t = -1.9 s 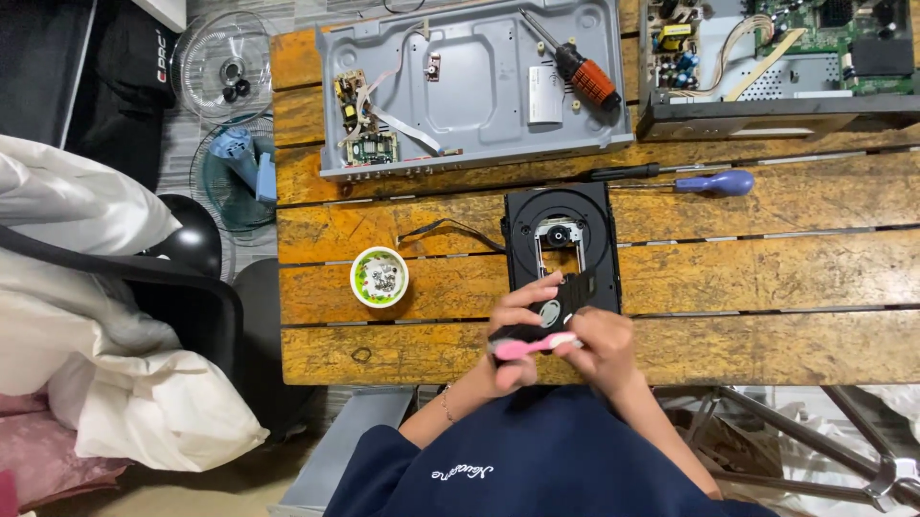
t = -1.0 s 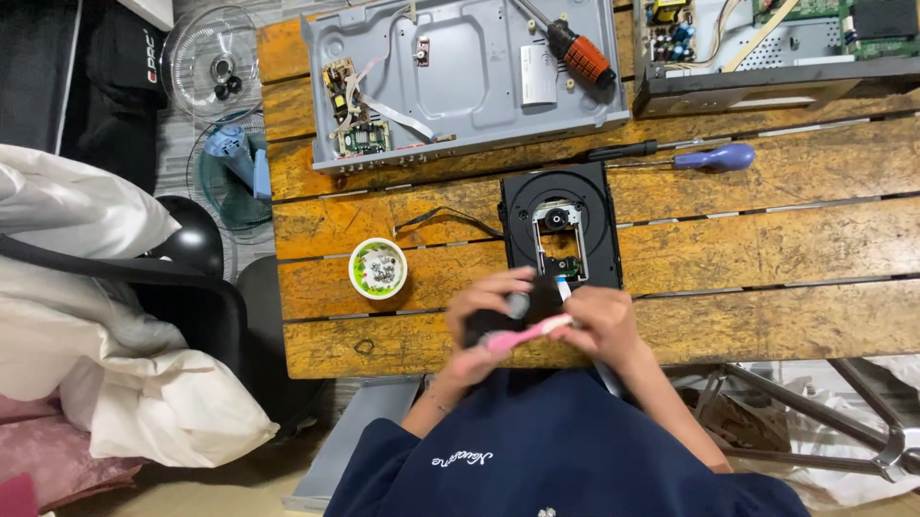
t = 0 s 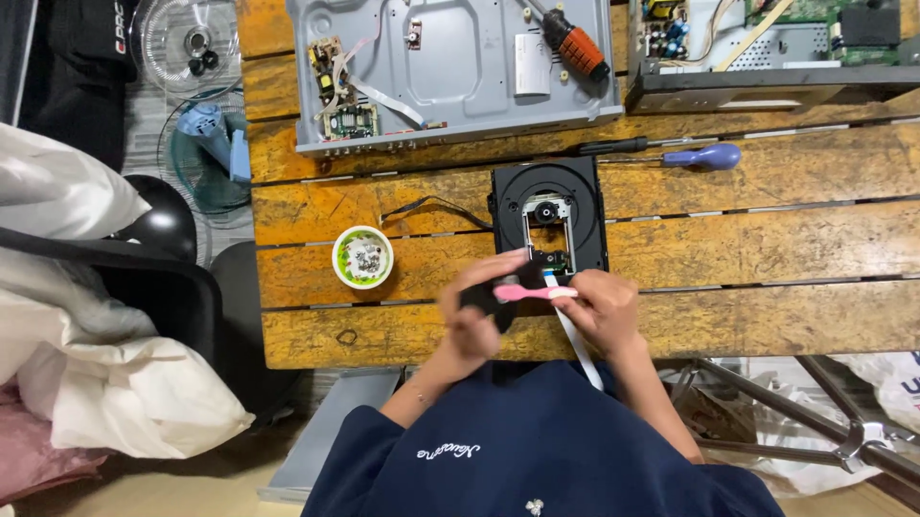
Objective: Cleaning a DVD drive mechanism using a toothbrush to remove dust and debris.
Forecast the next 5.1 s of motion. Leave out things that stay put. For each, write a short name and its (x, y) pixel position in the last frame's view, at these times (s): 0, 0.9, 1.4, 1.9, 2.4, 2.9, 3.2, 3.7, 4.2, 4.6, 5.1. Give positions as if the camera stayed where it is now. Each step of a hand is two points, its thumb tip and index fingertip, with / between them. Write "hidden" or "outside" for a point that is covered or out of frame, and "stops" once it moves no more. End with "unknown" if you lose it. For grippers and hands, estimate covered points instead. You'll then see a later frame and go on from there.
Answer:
pink and white toothbrush: (542, 293) (541, 293) (539, 283) (550, 279) (528, 301) (543, 285) (531, 305) (556, 313) (557, 349) (583, 323) (578, 325)
black plastic disc clamp bracket: (500, 293) (506, 303) (468, 290) (472, 294) (492, 299) (461, 290) (486, 299) (501, 315) (486, 346) (489, 333) (527, 316)
left hand: (461, 323)/(519, 271) (460, 344)/(511, 280) (394, 335)/(451, 289) (398, 339)/(453, 297) (413, 334)/(471, 303) (375, 322)/(431, 297) (409, 323)/(460, 298) (426, 337)/(474, 315) (407, 373)/(452, 346) (410, 361)/(454, 339) (435, 335)/(489, 322)
right hand: (549, 302)/(577, 304) (549, 303)/(571, 312) (545, 292)/(562, 298) (558, 295)/(570, 300) (533, 313)/(547, 306) (550, 294)/(565, 297) (546, 314)/(560, 313) (571, 322)/(591, 328) (578, 362)/(599, 359) (605, 332)/(619, 351) (580, 345)/(599, 345)

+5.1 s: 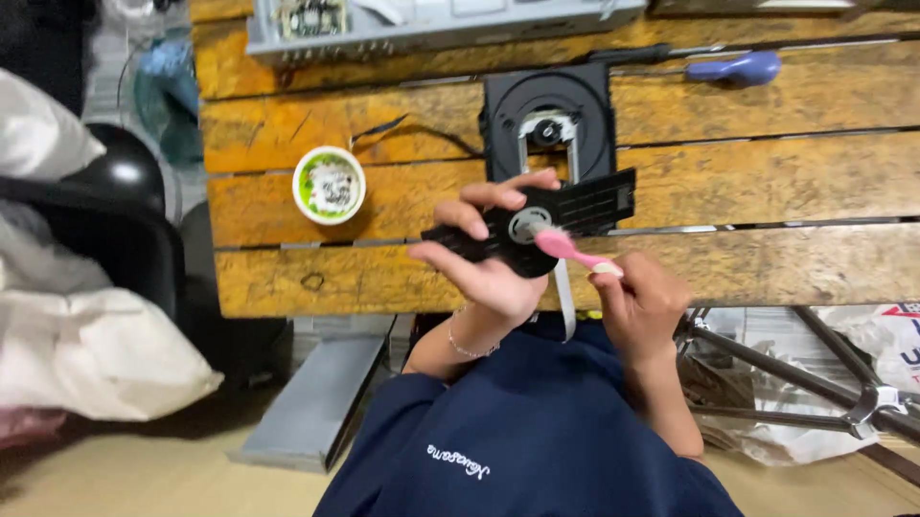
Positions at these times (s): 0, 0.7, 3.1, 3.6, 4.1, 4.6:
pink and white toothbrush: (584, 258) (624, 218) (703, 209) (696, 201) (652, 204) (629, 203)
black plastic disc clamp bracket: (529, 225) (518, 221) hidden hidden outside outside
left hand: (414, 249)/(481, 233) (417, 239)/(476, 224) (529, 77)/(546, 66) (544, 135)/(544, 114) (549, 142)/(562, 117) (550, 220)/(563, 167)
right hand: (586, 279)/(607, 283) (666, 248)/(656, 268) (710, 225)/(685, 222) (703, 219)/(680, 223) (664, 222)/(666, 224) (667, 229)/(664, 218)

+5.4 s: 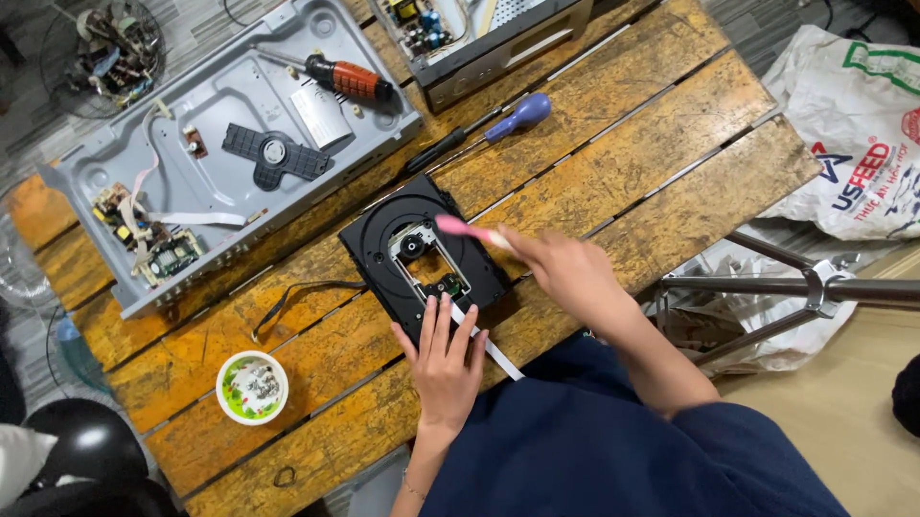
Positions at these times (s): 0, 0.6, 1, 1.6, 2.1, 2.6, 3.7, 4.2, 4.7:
pink and white toothbrush: (479, 233) (482, 230) (491, 257) (466, 211) (435, 202) (393, 223) (404, 215) stops
left hand: (484, 329)/(477, 309) (466, 325)/(473, 309) (457, 323)/(471, 307) (461, 322)/(470, 313) (459, 324)/(470, 315) (455, 336)/(469, 315) (448, 327)/(462, 314) stops
right hand: (520, 253)/(504, 225) (524, 263)/(500, 238) (527, 293)/(509, 261) (519, 233)/(487, 199) (482, 218)/(451, 191) (445, 256)/(408, 219) (457, 244)/(413, 212) (463, 242)/(424, 209) (465, 242)/(427, 208)

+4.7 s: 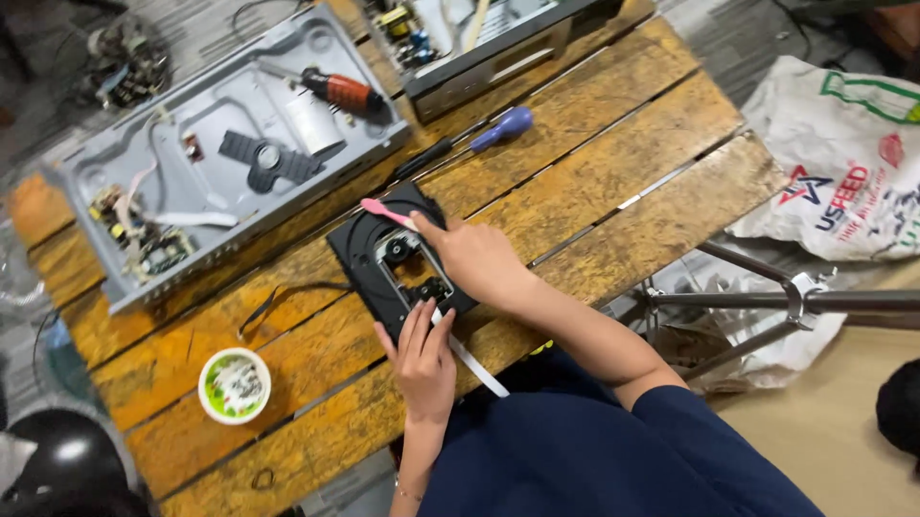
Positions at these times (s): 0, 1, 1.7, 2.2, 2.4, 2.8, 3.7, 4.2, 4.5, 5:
pink and white toothbrush: (397, 217) hidden (401, 253) (374, 262) (374, 274) (389, 299) (417, 298) (407, 289) (394, 266) (408, 262)
left hand: (436, 328)/(452, 315) (435, 332)/(452, 315) (450, 325)/(449, 317) (427, 340)/(400, 326) (421, 342)/(399, 326) (426, 343)/(408, 333) (426, 339)/(401, 331) (420, 346)/(400, 336) (417, 344)/(402, 335) (414, 341)/(409, 338)
right hand: (451, 244)/(416, 212) (686, 141)/(670, 158) (456, 256)/(410, 246) (438, 294)/(392, 263) (434, 309)/(389, 277) (439, 336)/(398, 302) (472, 343)/(426, 306) (464, 342)/(422, 300) (432, 320)/(405, 271) (449, 305)/(422, 270)

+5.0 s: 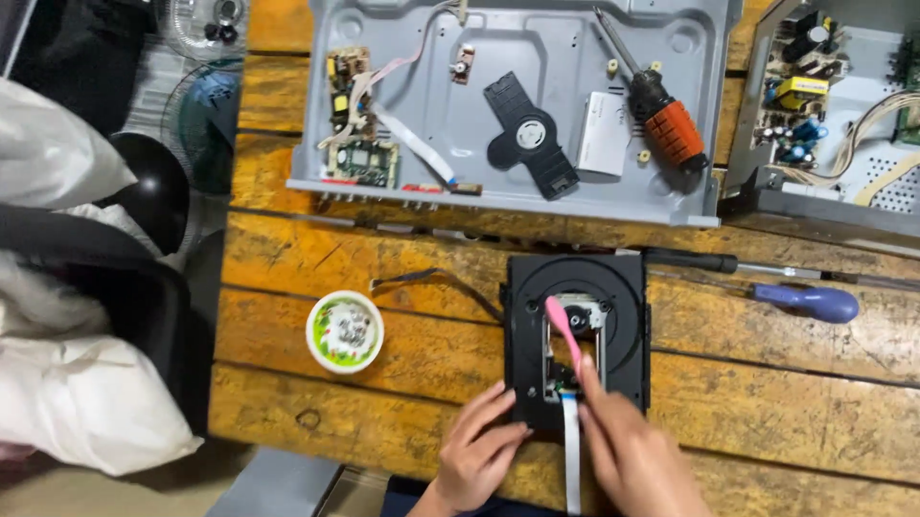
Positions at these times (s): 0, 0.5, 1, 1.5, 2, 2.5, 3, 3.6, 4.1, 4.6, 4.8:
pink and white toothbrush: (571, 340) (559, 344) (555, 345) (557, 343) (562, 328) (562, 339) (554, 357) (553, 415) (545, 398) (542, 394) (540, 332)
black DVD drive mechanism with ribbon cable: (576, 342) (569, 340) (565, 343) (566, 340) (568, 330) (566, 322) (559, 324) (561, 330) (559, 318) (561, 327) (565, 330)
left hand: (524, 430)/(523, 427) (524, 427)/(532, 429) (515, 432)/(529, 430) (519, 431)/(531, 425) (523, 416)/(529, 418) (505, 420)/(521, 413) (509, 421)/(510, 413) (512, 420)/(495, 388) (516, 408)/(489, 373) (523, 413)/(499, 375) (525, 411)/(502, 372)
right hand: (582, 421)/(579, 362) (571, 417)/(570, 359) (573, 410)/(567, 361) (575, 408)/(569, 359) (579, 405)/(576, 347) (567, 398)/(564, 324) (548, 409)/(562, 350) (550, 480)/(560, 423) (554, 499)/(550, 444) (551, 473)/(548, 417) (544, 397)/(545, 350)

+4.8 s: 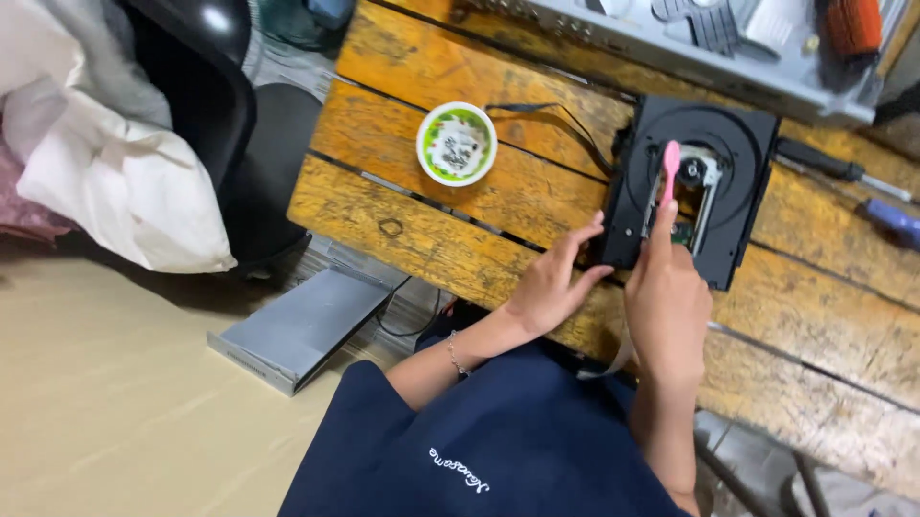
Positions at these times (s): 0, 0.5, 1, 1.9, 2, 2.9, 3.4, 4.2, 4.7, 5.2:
pink and white toothbrush: (668, 184) (633, 198) (629, 226) (636, 293) (654, 302) (709, 308) (739, 311) (728, 312) (744, 249) (744, 210)
left hand: (613, 268)/(602, 227) (605, 271)/(603, 228) (608, 272)/(594, 219) (590, 270)/(605, 236) (595, 272)/(605, 237) (616, 277)/(621, 235) (605, 269)/(616, 235) (645, 291)/(675, 265) (644, 276)/(672, 273) (643, 273)/(671, 261)
right hand: (646, 251)/(667, 202) (619, 265)/(640, 210) (617, 301)/(636, 243) (652, 344)/(644, 296) (685, 368)/(663, 322) (691, 381)/(678, 337) (743, 381)/(751, 333) (734, 379)/(741, 337) (760, 314)/(754, 268) (755, 274)/(754, 227)

